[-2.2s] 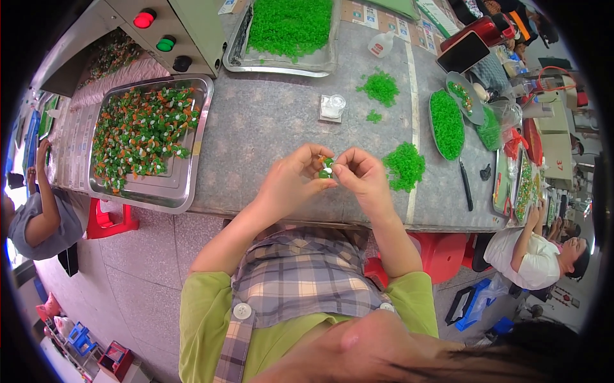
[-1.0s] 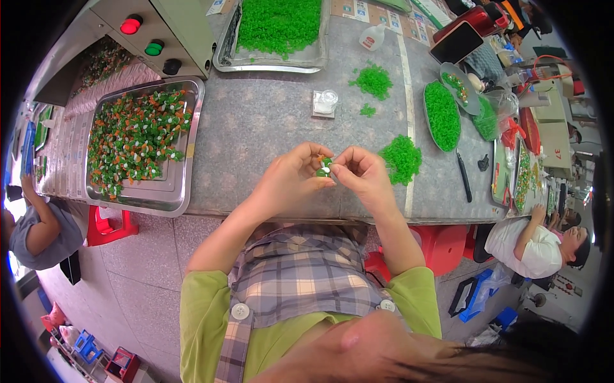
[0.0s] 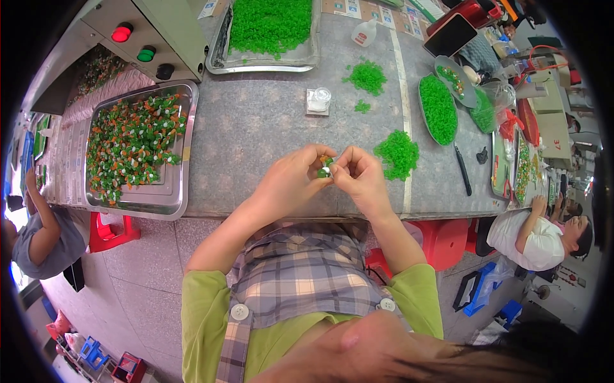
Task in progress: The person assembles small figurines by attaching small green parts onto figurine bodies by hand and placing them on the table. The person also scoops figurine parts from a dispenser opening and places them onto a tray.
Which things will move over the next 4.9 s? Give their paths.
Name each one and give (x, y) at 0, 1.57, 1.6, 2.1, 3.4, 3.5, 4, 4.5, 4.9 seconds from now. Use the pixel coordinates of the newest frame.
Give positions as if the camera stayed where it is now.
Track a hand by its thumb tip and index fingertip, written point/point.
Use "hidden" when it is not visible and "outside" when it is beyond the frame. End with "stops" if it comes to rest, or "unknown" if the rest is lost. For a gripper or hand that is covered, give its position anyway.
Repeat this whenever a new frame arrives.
green, white and orange figurine: (325, 168) (331, 171) (331, 171) (328, 171) (326, 159) (326, 160) (304, 141) (291, 144) (304, 142)
left hand: (332, 179)/(330, 153) (329, 171)/(337, 161) (328, 172)/(336, 164) (325, 161)/(336, 161) (323, 154)/(321, 157) (322, 157)/(320, 156) (302, 140)/(309, 130) (288, 138)/(294, 133) (304, 145)/(307, 124)
right hand: (331, 165)/(340, 170) (342, 166)/(342, 166) (341, 167)/(342, 166) (340, 164)/(339, 161) (336, 149)/(336, 150) (335, 152)/(334, 154) (344, 98)/(344, 100) (335, 95)/(340, 99) (342, 111)/(343, 112)

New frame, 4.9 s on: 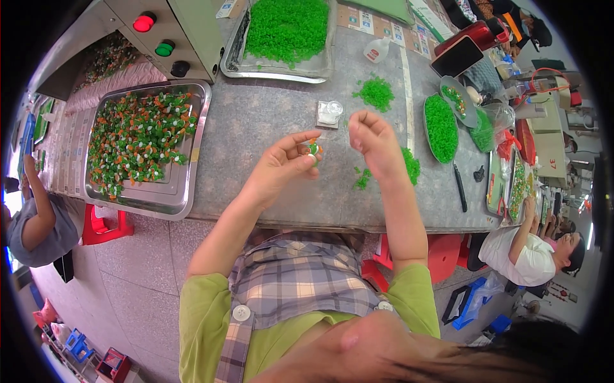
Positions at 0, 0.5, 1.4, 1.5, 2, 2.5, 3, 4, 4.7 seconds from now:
green, white and orange figurine: (314, 152) (324, 164) (326, 166) (322, 164) hidden hidden hidden hidden hidden
left hand: (314, 155)/(317, 135) (328, 179)/(326, 147) (332, 181)/(327, 150) (327, 180)/(323, 148) (139, 116)/(118, 108) (195, 20)/(193, 7) outside outside (188, 83)/(197, 89)
right hand: (352, 125)/(353, 126) (338, 166)/(338, 163) (337, 167)/(338, 167) (332, 165)/(334, 165) (293, 168)/(295, 165) (298, 176)/(301, 173) (279, 168)/(282, 163) (275, 178)/(279, 176) (275, 174)/(279, 171)

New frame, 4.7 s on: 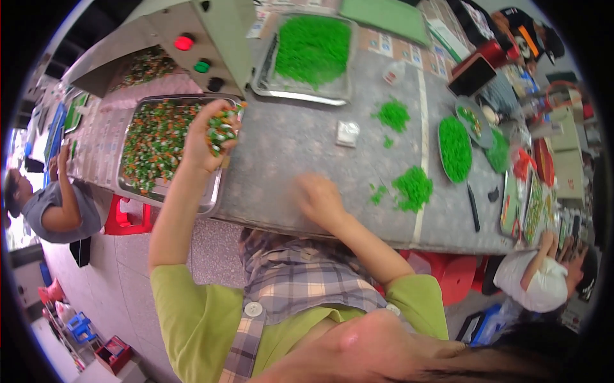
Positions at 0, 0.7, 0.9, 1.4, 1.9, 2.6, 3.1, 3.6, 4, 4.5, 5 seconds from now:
handful of green, white and orange figurines: (223, 128) (301, 175) (285, 172) stops
green, white and orange figurine: hidden hidden (319, 169) (325, 165) (337, 189) (326, 172) (309, 159) (323, 161) (331, 172) (339, 184) (342, 189)
tiny green plastic part: hidden hidden hidden (363, 179) (348, 186) (356, 148) (359, 127) (364, 135) (348, 167) hidden hidden
left hand: (218, 101)/(226, 107) (308, 185)/(311, 171) (300, 159)/(300, 148) (327, 173)/(325, 158) (344, 183)/(347, 185) (337, 178)/(338, 171) (316, 164)/(323, 151) (325, 170)/(328, 146) (337, 185)/(337, 154) (339, 197)/(338, 160) (340, 183)/(351, 176)
right hand: (294, 187)/(298, 185) (373, 182)/(377, 180) (373, 177)/(377, 179) (368, 179)/(365, 174) (353, 189)/(356, 183) (355, 163)/(355, 167) (363, 128)/(367, 127) (367, 134)/(370, 136) (353, 169)/(353, 166) (356, 170)/(356, 170) (359, 188)/(359, 185)

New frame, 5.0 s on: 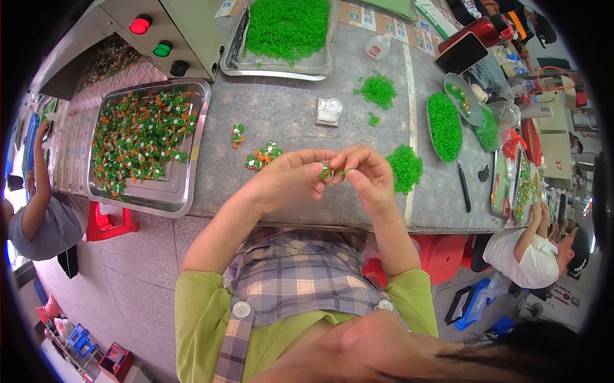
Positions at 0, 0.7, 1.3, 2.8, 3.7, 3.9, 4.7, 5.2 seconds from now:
left hand: (326, 166)/(337, 157) (325, 184)/(329, 156) (328, 188)/(329, 161) (333, 191)/(332, 162) (329, 177)/(328, 143) (320, 155)/(330, 149) (328, 159)/(332, 162) (326, 173)/(326, 167)
right hand: (347, 171)/(347, 168) (347, 172)/(345, 169) (334, 170)/(332, 170) (333, 173)/(339, 177) (334, 174)/(333, 161) (347, 153)/(348, 142) (338, 162)/(339, 160) (338, 168)/(338, 168)

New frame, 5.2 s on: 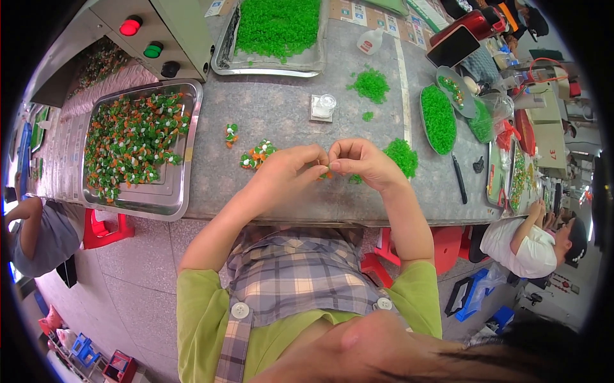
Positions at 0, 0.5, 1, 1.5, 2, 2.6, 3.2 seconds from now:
green, white and orange figurine: (326, 172) (302, 149) (301, 146) (305, 140) (305, 142) (315, 154) (317, 153)
left hand: (322, 170)/(322, 164) (298, 139)/(304, 128) (296, 136)/(307, 128) (304, 148)/(310, 126) (309, 156)/(309, 124) (322, 170)/(317, 135) (330, 170)/(318, 137)
right hand: (334, 164)/(334, 164) (344, 102)/(346, 105) (339, 101)/(342, 105) (342, 101)/(344, 105) (349, 102)/(350, 104) (332, 151)/(332, 152) (332, 153)/(332, 155)

